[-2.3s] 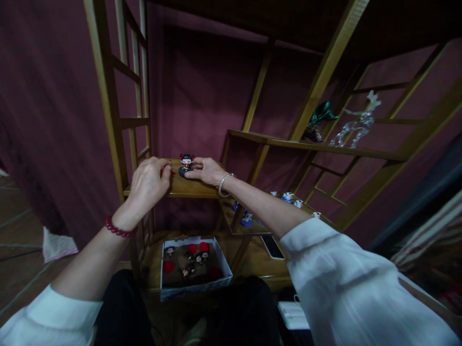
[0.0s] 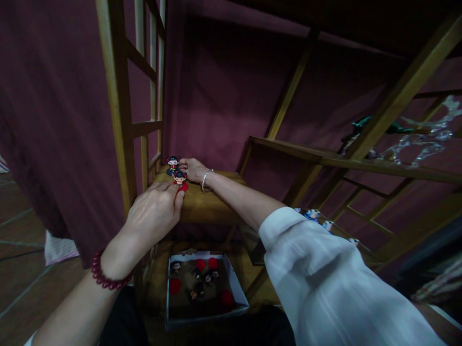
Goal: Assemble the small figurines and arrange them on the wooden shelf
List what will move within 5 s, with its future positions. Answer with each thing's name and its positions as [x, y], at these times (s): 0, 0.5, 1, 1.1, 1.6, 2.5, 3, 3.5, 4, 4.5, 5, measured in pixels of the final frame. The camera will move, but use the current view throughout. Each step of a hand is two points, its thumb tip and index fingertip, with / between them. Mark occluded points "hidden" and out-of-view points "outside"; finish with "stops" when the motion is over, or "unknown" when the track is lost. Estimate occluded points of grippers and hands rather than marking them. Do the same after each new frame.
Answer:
orange-clad figurine on red base: [180, 181] [180, 181] [180, 181] [180, 181] [177, 181] [170, 177] stops
right hand: [174, 175]/[173, 170] [176, 174]/[171, 169] [186, 178]/[182, 171] [189, 182]/[181, 174] [177, 194]/[173, 184] [173, 189]/[168, 182] [173, 190]/[167, 183] [173, 174]/[178, 169] [170, 173]/[172, 169] [172, 175]/[174, 170] [179, 175]/[181, 170]

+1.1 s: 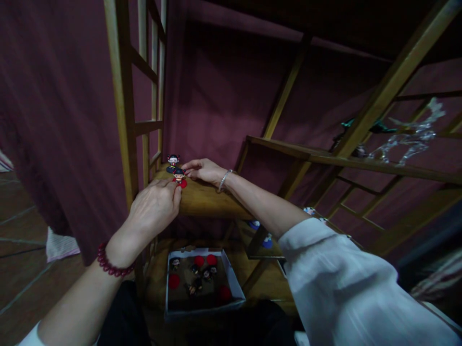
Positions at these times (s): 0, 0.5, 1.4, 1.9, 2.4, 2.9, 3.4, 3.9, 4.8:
orange-clad figurine on red base: [179, 179] [176, 178] [169, 173] stops
left hand: [180, 188]/[178, 187] [177, 187]/[175, 189] [178, 187]/[176, 188] [179, 187]/[176, 188] [179, 187]/[176, 189] [179, 188]/[176, 190] [179, 188]/[175, 191] [182, 193]/[184, 190] [210, 251]/[216, 244]
right hand: [187, 179]/[180, 171] [176, 189]/[172, 180] [172, 185]/[168, 178] [172, 186]/[166, 179] [172, 171]/[178, 167] [169, 171]/[172, 167] [171, 173]/[173, 168] [178, 172]/[180, 168] [206, 209]/[199, 202]

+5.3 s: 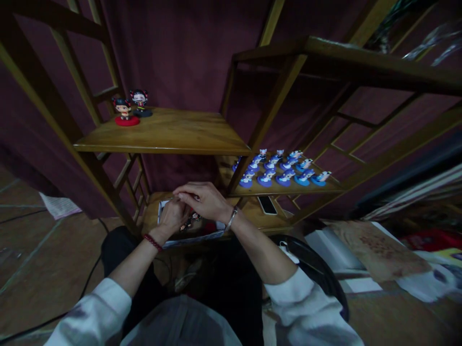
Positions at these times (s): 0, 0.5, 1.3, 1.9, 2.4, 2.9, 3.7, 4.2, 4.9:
round red base: [189, 206] [189, 206] [189, 206] [189, 206] [189, 206] [189, 206] hidden hidden [179, 208]
small black-haired figurine: [196, 217] [196, 217] [196, 217] [195, 212] [197, 212] [198, 211] [199, 211] [200, 212] [203, 210]
left hand: [187, 205]/[189, 205] [183, 223]/[185, 223] [183, 226]/[184, 224] [182, 224]/[184, 222] [176, 221]/[180, 220] [180, 213]/[184, 213] [188, 210]/[190, 207] [191, 210]/[192, 208] [183, 210]/[181, 208]
right hand: [180, 195]/[171, 196] [196, 214]/[191, 211] [195, 219]/[190, 214] [194, 217]/[193, 210] [193, 217]/[192, 211] [194, 216]/[193, 212] [194, 216]/[194, 212] [194, 216]/[193, 213] [196, 212]/[197, 208]

